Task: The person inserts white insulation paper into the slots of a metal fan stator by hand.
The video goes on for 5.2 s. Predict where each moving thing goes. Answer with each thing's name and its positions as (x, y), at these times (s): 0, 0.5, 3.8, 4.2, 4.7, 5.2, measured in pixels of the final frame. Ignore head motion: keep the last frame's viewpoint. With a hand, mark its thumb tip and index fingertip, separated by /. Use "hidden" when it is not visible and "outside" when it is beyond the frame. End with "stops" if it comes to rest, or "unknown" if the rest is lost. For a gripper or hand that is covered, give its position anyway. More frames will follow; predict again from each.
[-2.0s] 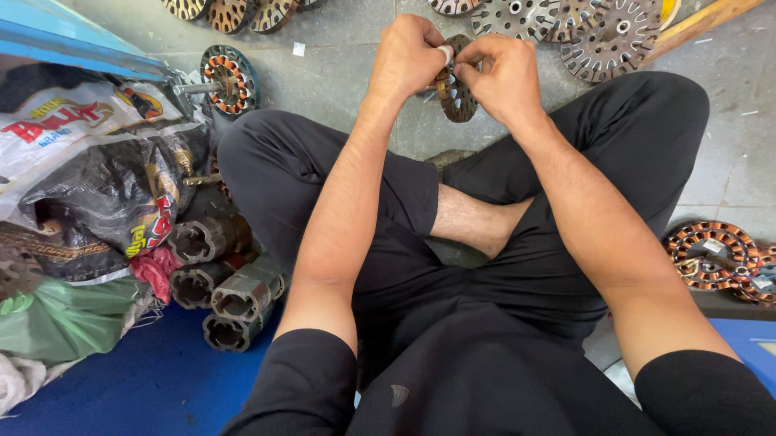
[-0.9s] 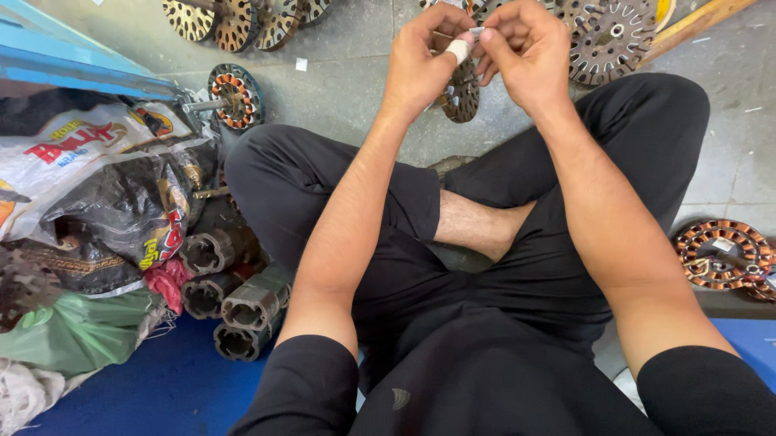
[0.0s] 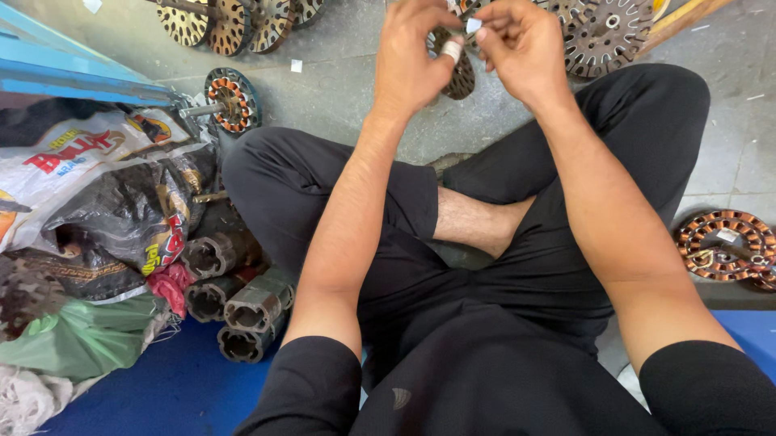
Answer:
dark slotted metal fan stator: (453, 64) (451, 95) hidden hidden (458, 65) (458, 65)
stack of white insulation papers: hidden hidden outside (504, 44) (497, 32) (504, 61)
small white insulation paper piece: (474, 25) (459, 61) hidden hidden hidden hidden
small white insulation paper piece: hidden hidden hidden hidden (473, 43) (459, 11)
left hand: (452, 39)/(445, 25) (448, 49)/(432, 56) (478, 10)/outside (477, 44)/(478, 32) (459, 31)/outside (441, 9)/outside
right hand: (477, 32)/(477, 17) (466, 62)/(465, 51) outside (490, 53)/(494, 12) (478, 38)/(479, 17) outside/(512, 37)

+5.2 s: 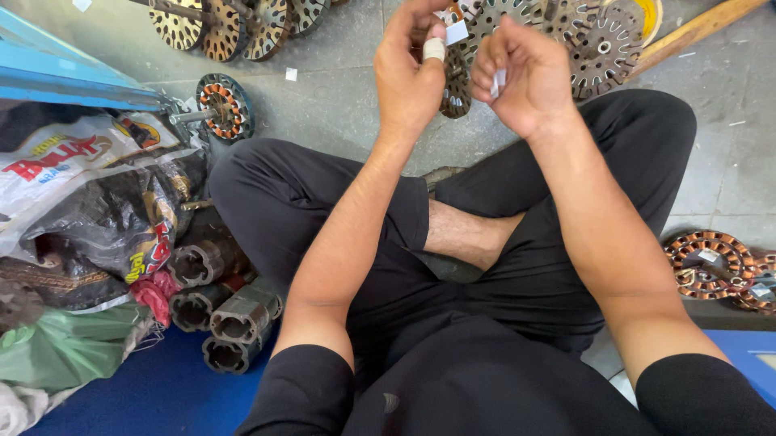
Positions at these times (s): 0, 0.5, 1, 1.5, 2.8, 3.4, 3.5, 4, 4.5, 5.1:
dark slotted metal fan stator: (452, 81) (452, 81) (452, 81) (450, 80) (447, 84) (451, 104) (451, 104) (451, 104) (451, 104) (450, 94)
stack of white insulation papers: (498, 82) (525, 52) (520, 57) hidden hidden (476, 80) (492, 74) (513, 62) (513, 61) hidden
small white insulation paper piece: (456, 33) (479, 33) (469, 52) (462, 51) (442, 80) hidden hidden hidden hidden hidden
small white insulation paper piece: hidden hidden hidden hidden hidden hidden (449, 48) (460, 50) (463, 58) (461, 70)
left hand: (438, 29)/(445, 2) (465, 42)/(466, 28) (457, 58)/(455, 50) (432, 37)/(412, 38) (423, 86)/(427, 62) (452, 74)/(455, 69) (441, 55)/(443, 51) (451, 51)/(452, 45) (455, 62)/(453, 57) (431, 71)/(423, 48)
right hand: (512, 21)/(507, 60) (482, 34)/(488, 32) (471, 49)/(480, 51) (470, 58)/(472, 47) (450, 82)/(451, 74) (492, 26)/(453, 26) (453, 59)/(466, 23) (466, 52)/(468, 45) (470, 54)/(475, 54) (466, 73)/(468, 58)

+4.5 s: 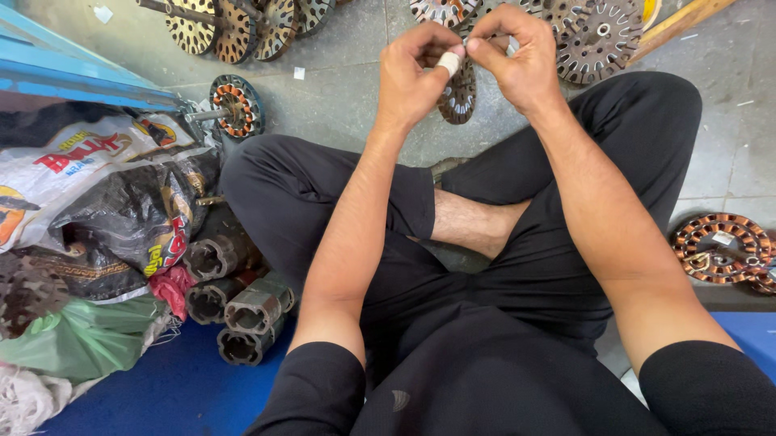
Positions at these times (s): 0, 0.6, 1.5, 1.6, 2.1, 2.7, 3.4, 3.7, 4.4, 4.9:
stack of white insulation papers: (513, 46) hidden hidden hidden (488, 76) (508, 68) (511, 57) hidden hidden hidden
small white insulation paper piece: (464, 45) (463, 58) (447, 78) (446, 80) hidden hidden hidden hidden hidden hidden
small white insulation paper piece: hidden hidden hidden hidden hidden (449, 49) (467, 38) (468, 48) (468, 46) (448, 73)
left hand: (457, 49)/(454, 44) (434, 62)/(425, 40) (434, 69)/(434, 57) (435, 69)/(434, 59) (457, 69)/(463, 45) (441, 42)/(442, 37) (458, 43)/(457, 37) (457, 52)/(453, 50) (450, 46)/(444, 37) (435, 59)/(438, 70)
right hand: (470, 42)/(476, 41) (468, 61)/(469, 45) (454, 79)/(455, 71) (453, 80)/(454, 72) (496, 18)/(459, 29) (470, 61)/(465, 48) (474, 40)/(479, 30) (474, 49)/(481, 49) (473, 51)/(474, 33) (456, 74)/(455, 67)

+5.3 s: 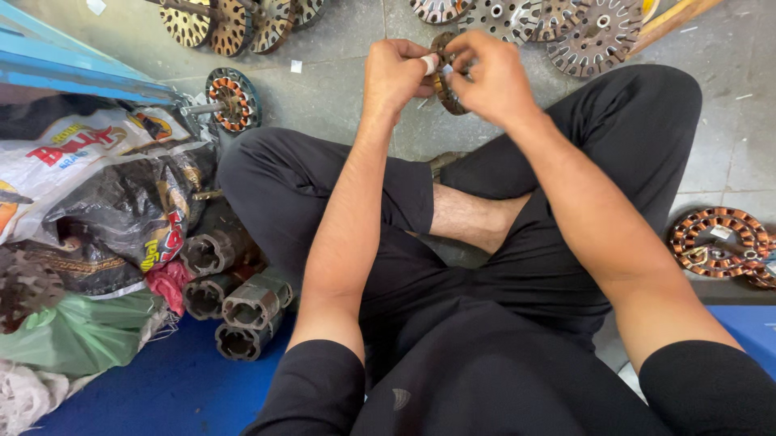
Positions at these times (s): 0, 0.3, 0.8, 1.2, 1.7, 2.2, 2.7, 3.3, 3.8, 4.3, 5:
small white insulation paper piece: hidden hidden hidden hidden (462, 45) (462, 32) (469, 33) (466, 29) (446, 61) (443, 66) (443, 59)
left hand: (433, 56)/(432, 58) (424, 69)/(432, 54) (421, 71)/(427, 45) (468, 74)/(472, 66) (448, 39)/(449, 33) (459, 36)/(457, 28) (460, 37)/(461, 30) (448, 35)/(445, 25) (434, 48)/(435, 52) (428, 51)/(431, 46) (420, 67)/(427, 40)
right hand: (454, 78)/(456, 55) (453, 74)/(452, 64) (450, 67)/(451, 64) (507, 1)/(448, 24) (476, 38)/(474, 36) (474, 39)/(476, 30) (475, 31)/(479, 27) (474, 36)/(472, 21) (454, 62)/(454, 52) stops

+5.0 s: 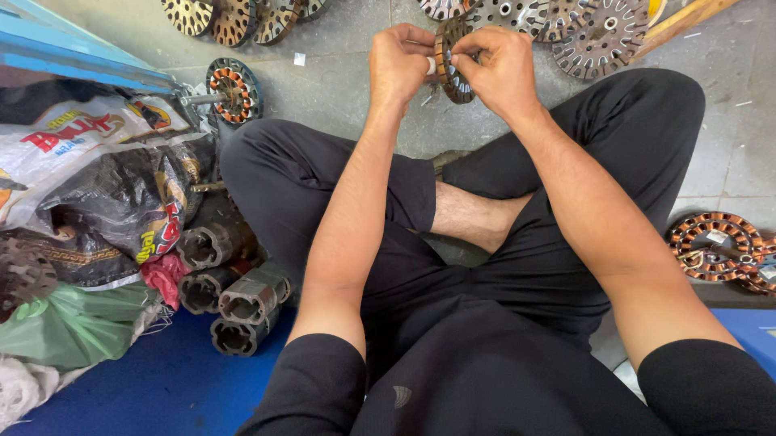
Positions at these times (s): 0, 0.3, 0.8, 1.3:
left hand: (426, 63)/(433, 37) (431, 41)/(441, 18) (482, 75)/(481, 65) (464, 23)/(467, 13)
right hand: (458, 57)/(459, 48) (471, 25)/(463, 29) outside/(454, 16) (476, 42)/(478, 38)

